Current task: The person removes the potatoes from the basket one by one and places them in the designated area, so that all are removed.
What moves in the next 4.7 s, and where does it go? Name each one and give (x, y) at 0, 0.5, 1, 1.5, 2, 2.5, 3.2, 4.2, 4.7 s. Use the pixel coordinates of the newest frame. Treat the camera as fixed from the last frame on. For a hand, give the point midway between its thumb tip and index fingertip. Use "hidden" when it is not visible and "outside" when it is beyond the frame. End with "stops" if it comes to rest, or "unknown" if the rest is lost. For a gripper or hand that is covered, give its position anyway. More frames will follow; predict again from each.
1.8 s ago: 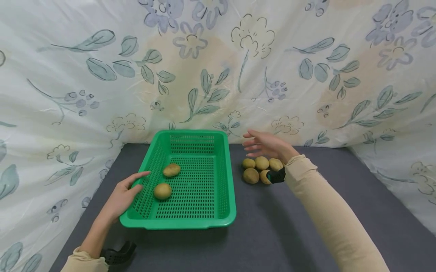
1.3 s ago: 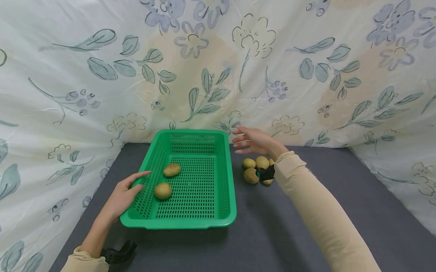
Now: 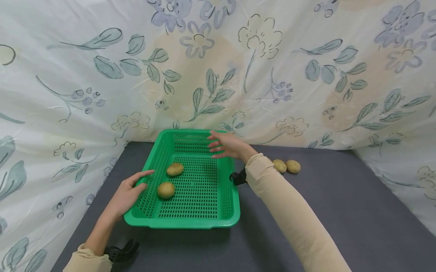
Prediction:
right hand: (209, 135) (200, 141) (195, 145) (189, 149) (185, 152) (185, 152) (181, 157) (172, 169) (172, 170)

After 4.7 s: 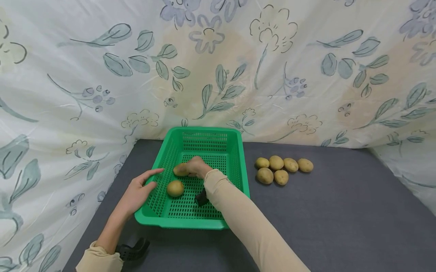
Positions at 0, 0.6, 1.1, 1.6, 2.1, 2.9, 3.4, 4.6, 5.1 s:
oblong yellow potato: (182, 169) (182, 170) (188, 162) (197, 154) (206, 145) (237, 135) (252, 135) (282, 147) (292, 156)
right hand: (181, 168) (182, 169) (188, 162) (197, 153) (206, 144) (236, 132) (252, 133) (282, 145) (295, 154)

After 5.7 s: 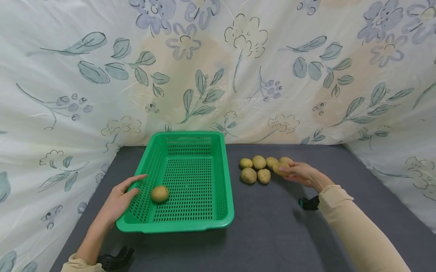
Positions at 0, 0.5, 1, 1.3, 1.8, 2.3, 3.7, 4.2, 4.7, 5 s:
oblong yellow potato: (281, 169) (280, 173) (279, 174) (279, 175) stops

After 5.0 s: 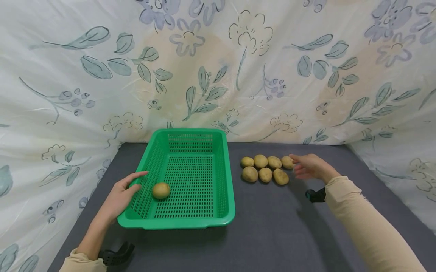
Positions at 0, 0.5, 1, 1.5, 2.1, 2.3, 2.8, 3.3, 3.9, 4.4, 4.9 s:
right hand: (294, 159) (287, 146) (274, 136) (259, 132) (243, 129) (237, 129) (227, 133) (216, 133) (205, 137) (193, 141) (182, 147)

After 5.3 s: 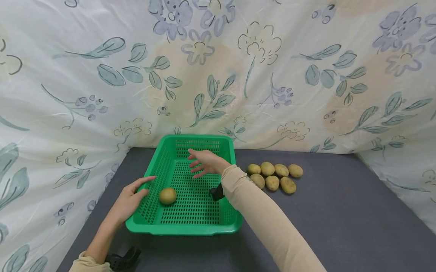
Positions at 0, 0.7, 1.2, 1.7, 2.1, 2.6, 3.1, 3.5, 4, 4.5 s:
round yellow potato: (168, 196) (168, 196) (168, 196) (168, 196) (168, 196) (167, 195) (168, 194) (169, 189) (175, 176) (191, 162)
right hand: (188, 155) (180, 160) (173, 169) (166, 180) (162, 191) (160, 196) (162, 194) (164, 189) (170, 175) (187, 159)

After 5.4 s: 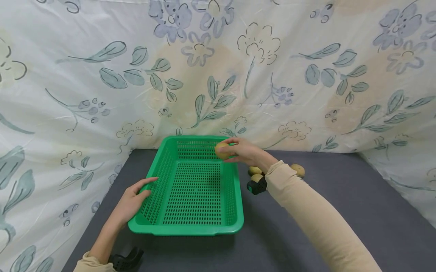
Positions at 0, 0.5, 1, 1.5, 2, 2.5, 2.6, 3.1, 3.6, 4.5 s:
round yellow potato: (223, 150) (242, 150) (258, 155) (277, 158) (290, 165) (300, 175) (302, 177) (304, 183) stops
right hand: (222, 146) (240, 146) (258, 150) (277, 153) (291, 159) (302, 170) (303, 172) (303, 179) stops

